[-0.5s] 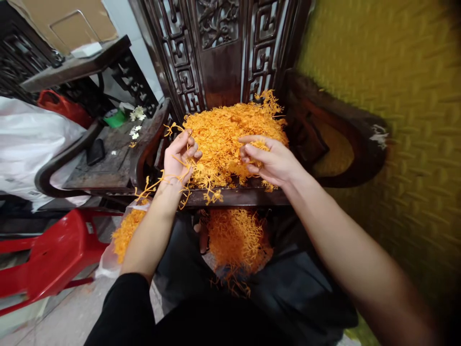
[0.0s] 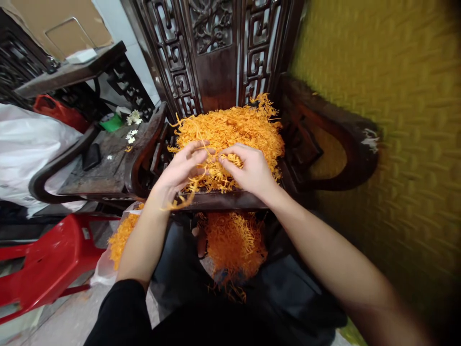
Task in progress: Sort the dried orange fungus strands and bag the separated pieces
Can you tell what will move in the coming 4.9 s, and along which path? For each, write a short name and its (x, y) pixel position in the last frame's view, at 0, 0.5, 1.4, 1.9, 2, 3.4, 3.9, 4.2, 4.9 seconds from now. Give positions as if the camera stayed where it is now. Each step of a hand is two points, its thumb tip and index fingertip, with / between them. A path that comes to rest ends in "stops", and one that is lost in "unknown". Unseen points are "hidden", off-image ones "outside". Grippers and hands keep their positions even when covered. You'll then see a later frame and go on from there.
branched orange fungus strand: (189, 185) (179, 180) (176, 173) (204, 186) (215, 182) (178, 198) (196, 199) (200, 180) (211, 188)
handful of small orange fungus pieces: (233, 160) (244, 153) (256, 161) (236, 158) (242, 158) (262, 154) (249, 165) (252, 162) (232, 176)
left hand: (209, 147)/(208, 145) (209, 166)/(204, 165) (185, 144)/(181, 147) (211, 170)/(211, 168) (217, 178)/(221, 175) (197, 166)/(187, 164) (216, 161)/(210, 158) (219, 167)/(217, 165) (224, 177)/(224, 174)
right hand: (219, 159)/(216, 158) (230, 153)/(229, 155) (235, 160)/(238, 161) (220, 160)/(222, 146) (226, 155)/(226, 148) (251, 136)/(258, 142) (237, 166)/(229, 151) (231, 165)/(228, 154) (226, 177)/(212, 168)

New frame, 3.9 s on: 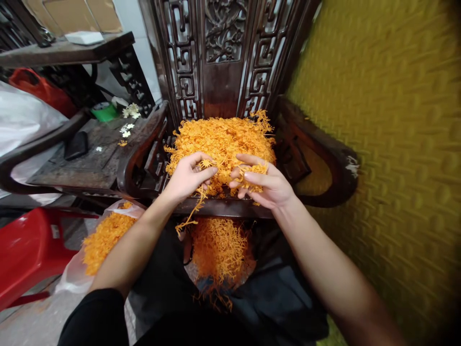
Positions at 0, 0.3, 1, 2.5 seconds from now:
branched orange fungus strand: (196, 204) (200, 185) (211, 194) hidden
handful of small orange fungus pieces: (254, 177) (257, 174) (233, 184) (240, 191)
left hand: (221, 169)/(214, 165) (222, 175)/(219, 172) (224, 184)/(224, 181) unknown
right hand: (244, 176)/(235, 160) (236, 174)/(233, 163) (228, 185)/(215, 174) (224, 187)/(227, 194)

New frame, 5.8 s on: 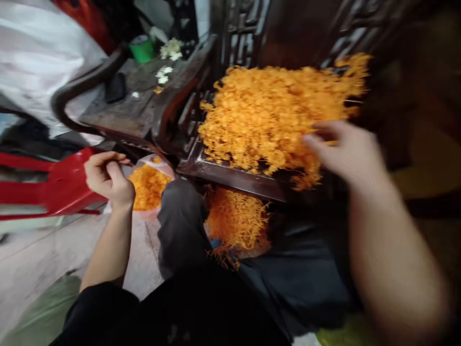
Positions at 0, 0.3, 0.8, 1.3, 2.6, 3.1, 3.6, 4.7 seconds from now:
left hand: (114, 160)/(116, 150) (273, 166)/(285, 148) (258, 65)/(258, 88) (244, 58)/(255, 79) (257, 63)/(265, 71) (255, 70)/(263, 77) (265, 90)/(271, 97) unknown
right hand: (329, 161)/(337, 130) (290, 168)/(293, 140) (351, 148)/(351, 133) unknown

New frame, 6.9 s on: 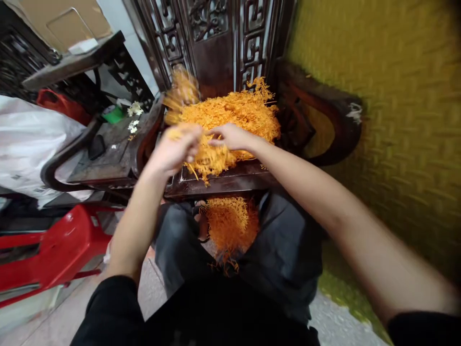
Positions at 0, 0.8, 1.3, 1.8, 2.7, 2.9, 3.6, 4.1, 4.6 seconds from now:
tangled orange fungus sprig: hidden (222, 177) (215, 179) (211, 182) (221, 174) (228, 180) (222, 156) (228, 172) (226, 185)
right hand: (209, 146)/(207, 141) (245, 116)/(245, 118) (241, 122)/(241, 128) (257, 111)/(261, 116) (228, 149)/(227, 152) (226, 152)/(235, 157) (239, 112)/(233, 136) (264, 92)/(256, 114) (224, 132)/(222, 136)

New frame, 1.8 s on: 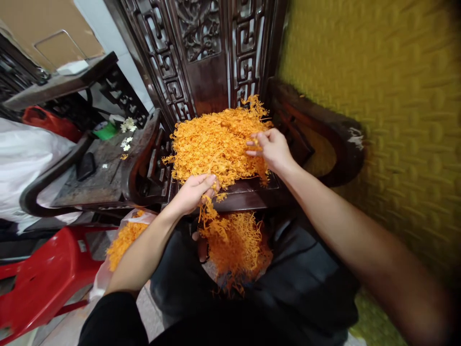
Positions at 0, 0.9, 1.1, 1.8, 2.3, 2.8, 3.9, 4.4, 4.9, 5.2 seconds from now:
tangled orange fungus sprig: (210, 211) (220, 197) (228, 203) (221, 181) (229, 201) (227, 210) hidden hidden hidden hidden
bushy orange fungus sprig: hidden hidden hidden hidden hidden hidden (220, 199) (235, 208) (219, 207) (224, 195)
left hand: (218, 173)/(218, 188) (213, 197)/(215, 202) (216, 206)/(220, 208) (233, 175)/(225, 178) (239, 200)/(221, 209) (237, 209)/(224, 213) (213, 157)/(209, 170) (226, 162)/(226, 181) (215, 167)/(214, 178) (208, 162)/(213, 166)
right hand: (255, 131)/(259, 136) (227, 173)/(226, 174) (225, 176)/(234, 180) (238, 138)/(232, 159) (263, 117)/(254, 135) (223, 159)/(220, 160) (304, 116)/(298, 125) (221, 175)/(220, 176) (286, 118)/(283, 128) (242, 156)/(239, 156)

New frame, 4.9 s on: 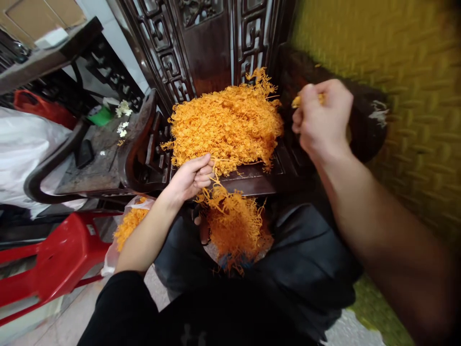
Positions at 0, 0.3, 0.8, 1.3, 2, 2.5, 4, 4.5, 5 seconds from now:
bushy orange fungus sprig: (218, 194) (223, 183) (209, 191) (197, 184) (207, 179) (200, 181) (186, 180) (209, 175) (168, 165)
left hand: (213, 153)/(212, 165) (206, 147)/(212, 152) (214, 156)/(213, 159) (201, 165)/(197, 156) (198, 151)/(194, 147) (203, 161)/(197, 164) (171, 138)/(162, 154) (209, 156)/(195, 164) (168, 141)/(158, 155)
right hand: (295, 94)/(291, 106) (243, 140)/(240, 140) (234, 154)/(236, 157) (248, 197)/(236, 185) (222, 165)/(217, 161) (266, 104)/(264, 125) (252, 119)/(255, 133) (215, 161)/(216, 167) (227, 160)/(239, 171)

